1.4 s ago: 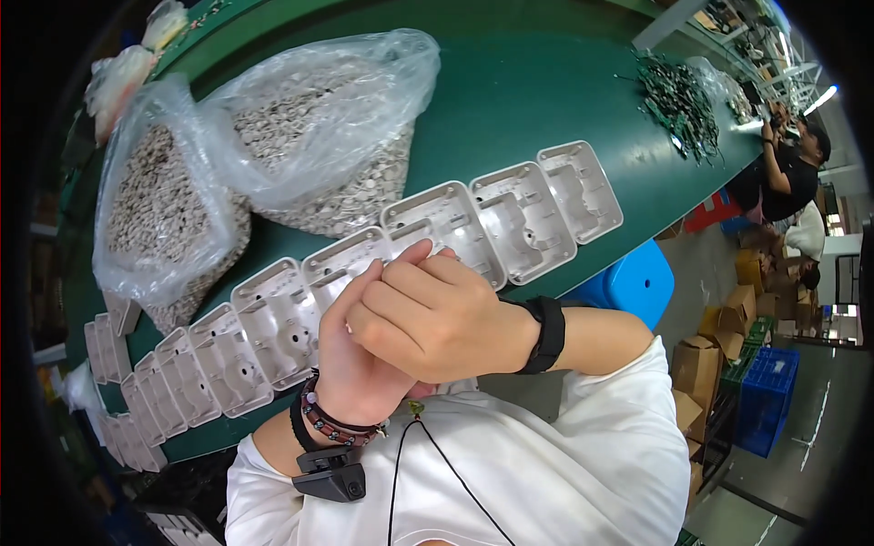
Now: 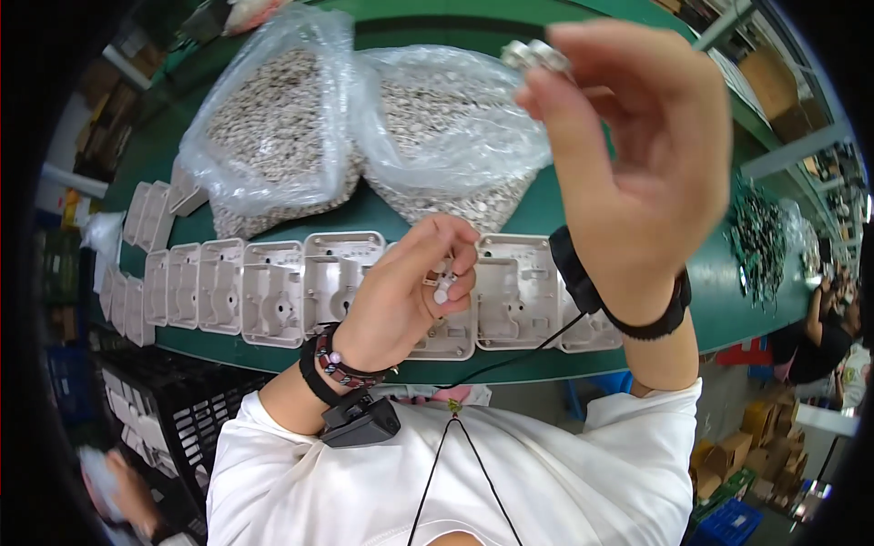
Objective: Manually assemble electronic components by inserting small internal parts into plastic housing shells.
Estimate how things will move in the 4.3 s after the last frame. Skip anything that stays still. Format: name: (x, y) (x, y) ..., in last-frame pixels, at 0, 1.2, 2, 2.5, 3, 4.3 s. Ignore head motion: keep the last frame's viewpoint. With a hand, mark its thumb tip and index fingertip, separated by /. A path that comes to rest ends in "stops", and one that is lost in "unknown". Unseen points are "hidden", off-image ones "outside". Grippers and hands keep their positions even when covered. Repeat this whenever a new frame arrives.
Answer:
handful of small white plastic buttons: (444, 283) (450, 283) (547, 358) (477, 288) (477, 291) (494, 317)
left hand: (449, 236)/(476, 244) (437, 227)/(485, 244) (539, 358)/(529, 367) (497, 286)/(482, 305) (485, 269)/(464, 296) (494, 308)/(496, 338)
right hand: (517, 113)/(544, 46) (468, 278)/(476, 263) (577, 369)/(581, 360) (642, 264)/(646, 261) (650, 280)/(642, 273) (506, 333)/(515, 306)

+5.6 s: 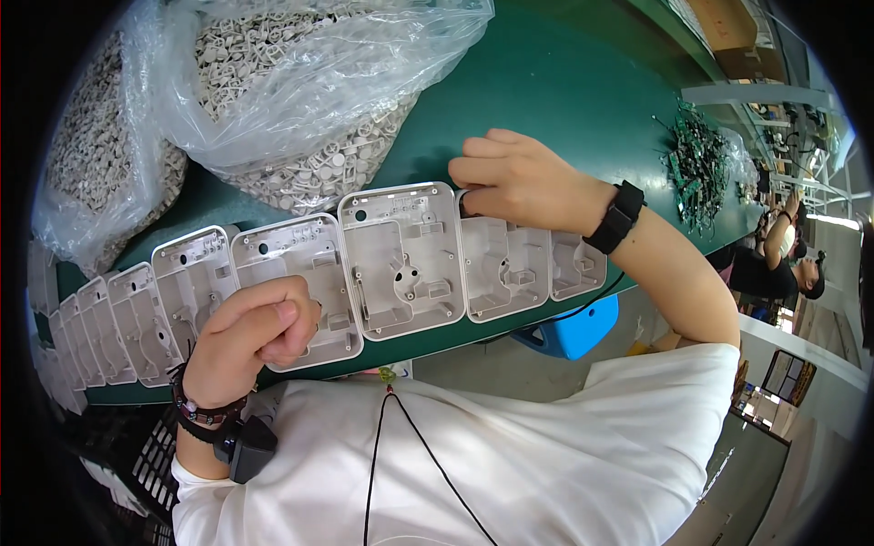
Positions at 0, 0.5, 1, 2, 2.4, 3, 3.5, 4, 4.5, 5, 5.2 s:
handful of small white plastic buttons: hidden (220, 341) (238, 372) (205, 305) (195, 281) (180, 322) (184, 317) (187, 312) (183, 319) (198, 331) (209, 339)
left hand: (288, 304)/(278, 346) (206, 275)/(241, 317) (183, 287)/(293, 301) (274, 301)/(284, 274) (192, 279)/(192, 258) (165, 286)/(180, 274) (176, 286)/(186, 282) (179, 281)/(190, 277) (174, 289)/(184, 285) (187, 295)/(200, 250) (209, 326)/(201, 236)
right hand: (490, 209)/(487, 207) (499, 199)/(481, 206) (270, 374)/(257, 353) (407, 250)/(390, 234) (394, 212)/(392, 201) (403, 216)/(385, 214) (399, 219)/(388, 217) (392, 218)/(383, 214) (393, 216)/(380, 214) (294, 321)/(259, 293) (243, 356)/(219, 323)

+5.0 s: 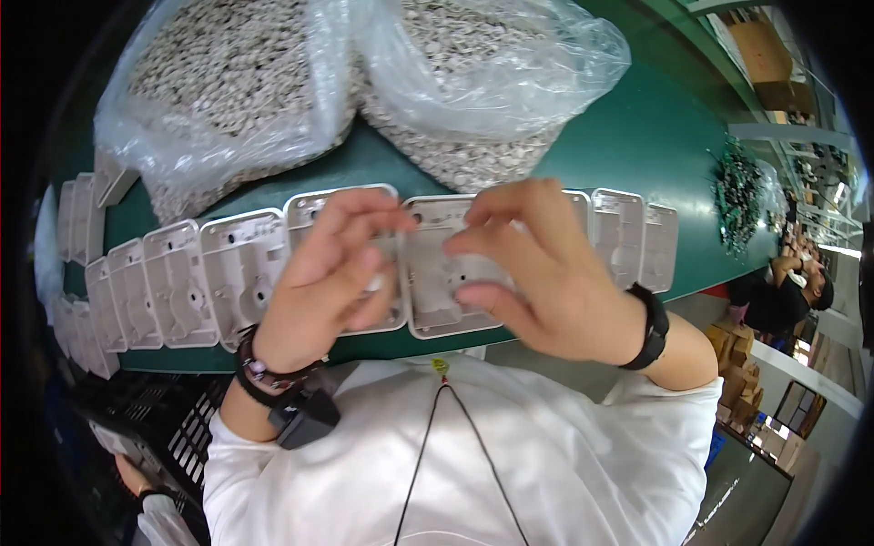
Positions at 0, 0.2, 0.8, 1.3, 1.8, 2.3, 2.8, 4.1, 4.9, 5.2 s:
handful of small white plastic buttons: (374, 283) (385, 293) (414, 320) hidden hidden hidden hidden hidden hidden hidden
left hand: (376, 242)/(387, 201) (418, 274)/(414, 185) (407, 324)/(434, 299) (399, 312)/(421, 286) (385, 312)/(413, 281) (386, 327)/(422, 306) (346, 324)/(361, 306) (305, 295)/(308, 278) (299, 288)/(284, 251) (318, 314)/(311, 285)
right hand: (488, 281)/(473, 250) (426, 312)/(420, 274) (427, 332)/(434, 307) (450, 276)/(442, 253) (453, 221)/(451, 212) (479, 42)/(471, 37) (464, 17)/(464, 9) (313, 330)/(279, 313) (361, 220)/(338, 208) (342, 220)/(334, 212)

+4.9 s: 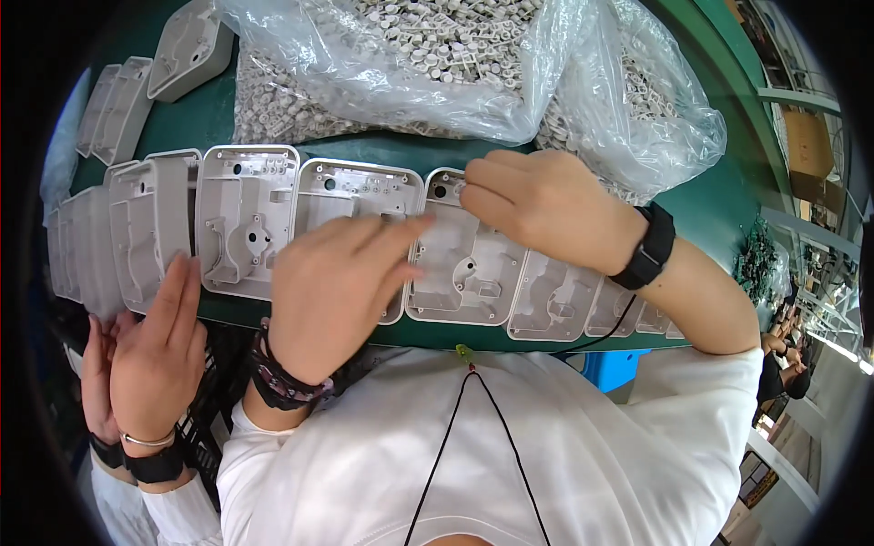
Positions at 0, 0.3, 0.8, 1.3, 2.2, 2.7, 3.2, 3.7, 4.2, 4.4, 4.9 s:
white plastic housing shell: (249, 221) (249, 221) (249, 221) (249, 221) (251, 218) (250, 215) (250, 213) (250, 216) (249, 229) (250, 223) (241, 198)
left hand: (411, 262)/(408, 219) (414, 293)/(418, 261) (316, 273)/(366, 171) (344, 273)/(299, 178) (304, 242)/(290, 233) (300, 237)/(292, 236) (301, 237)/(290, 232) (311, 239)/(299, 233) (320, 240)/(308, 230) (319, 242)/(305, 231) (299, 230)/(280, 221)
right hand: (497, 214)/(484, 195) (467, 204)/(463, 194) (477, 258)/(442, 229) (379, 229)/(361, 207) (458, 176)/(428, 178) (614, 97)/(614, 86) (619, 94)/(617, 77) (310, 169)/(284, 158) (246, 164)/(253, 162) (266, 175)/(263, 172) (775, 260)/(784, 251)

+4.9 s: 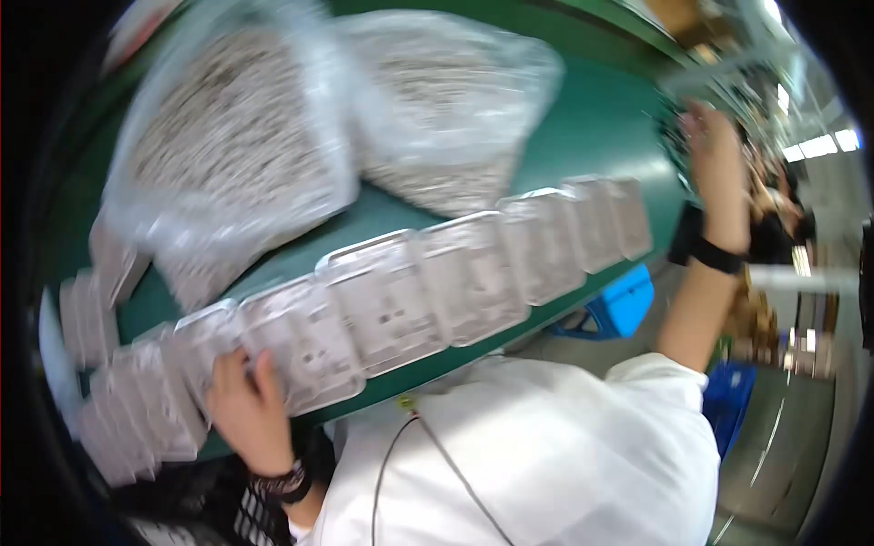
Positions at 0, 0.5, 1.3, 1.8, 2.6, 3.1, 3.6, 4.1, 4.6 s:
white plastic housing shell: (628, 218) (647, 221) (678, 143) (672, 110) (682, 118) stops
white plastic housing shell: (594, 225) (599, 230) (647, 140) (642, 100) (671, 112) stops
white plastic housing shell: (544, 246) (544, 246) (623, 164) (610, 105) (651, 106) stops
white plastic housing shell: (471, 277) (471, 277) (577, 190) (569, 173) (590, 151) (581, 89) (624, 101) stops
white plastic housing shell: (385, 303) (385, 303) (574, 214) (584, 192) (573, 180) (551, 89) (594, 103) stops
white plastic housing shell: (300, 344) (295, 347) (527, 261) (549, 240) (544, 239) (544, 239) (551, 234) (662, 161) (695, 164)
white plastic housing shell: (216, 352) (212, 353) (449, 304) (478, 287) (470, 288) (473, 289) (479, 290) (626, 163) (672, 169)
left hand: (263, 357)/(249, 357) (260, 357)/(237, 352) (509, 301)/(479, 271) (513, 269)/(502, 248) (511, 271)/(497, 247) (409, 303)/(399, 284) (461, 329)/(437, 300) (641, 196)/(635, 170) (354, 270)/(344, 244)
right hand: (681, 130)/(686, 115) (606, 237)/(620, 220) (622, 167)/(634, 129) (617, 111)/(630, 90) (585, 176)/(582, 139) (566, 92)/(568, 65) (563, 278)/(564, 241) (646, 182)/(653, 164) (626, 268)/(617, 251)

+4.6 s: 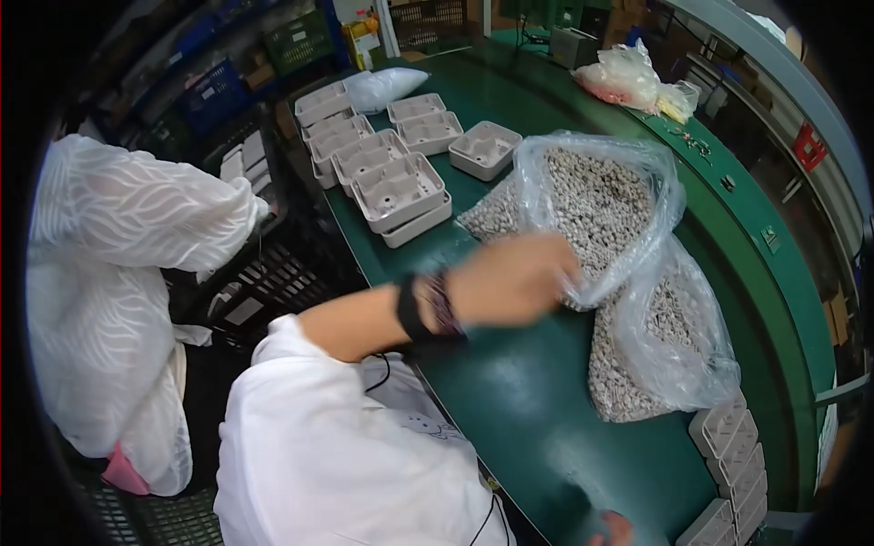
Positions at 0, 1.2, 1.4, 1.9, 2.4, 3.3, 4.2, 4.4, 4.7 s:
white plastic housing shell: (399, 191) (459, 310) (506, 409) (581, 479) (623, 492) (619, 498) stops
white plastic housing shell: (369, 158) (470, 205) (511, 305) (562, 420) (583, 445) (580, 454) stops
white plastic housing shell: (340, 138) (440, 134) (476, 226) (531, 338) (553, 367) (549, 396) stops
white plastic housing shell: hidden hidden hidden hidden (414, 179) (490, 304) (507, 338) stops
white plastic housing shell: hidden hidden hidden hidden (383, 151) (442, 224) (460, 285) stops
left hand: (553, 290)/(567, 278) (447, 247)/(470, 165) (492, 351)/(516, 268) (564, 423)/(579, 385) (569, 425)/(588, 404) (461, 252)/(460, 239) (406, 184)/(405, 172) (404, 199)/(405, 187) (407, 213)/(407, 198)
right hand: (603, 531)/(614, 517) (494, 408)/(545, 354) (518, 455)/(584, 420) (609, 488)/(632, 476) (640, 513)/(657, 503) (626, 544)/(629, 531) (618, 525)/(624, 523) (614, 518)/(629, 515) (608, 514)/(635, 515)

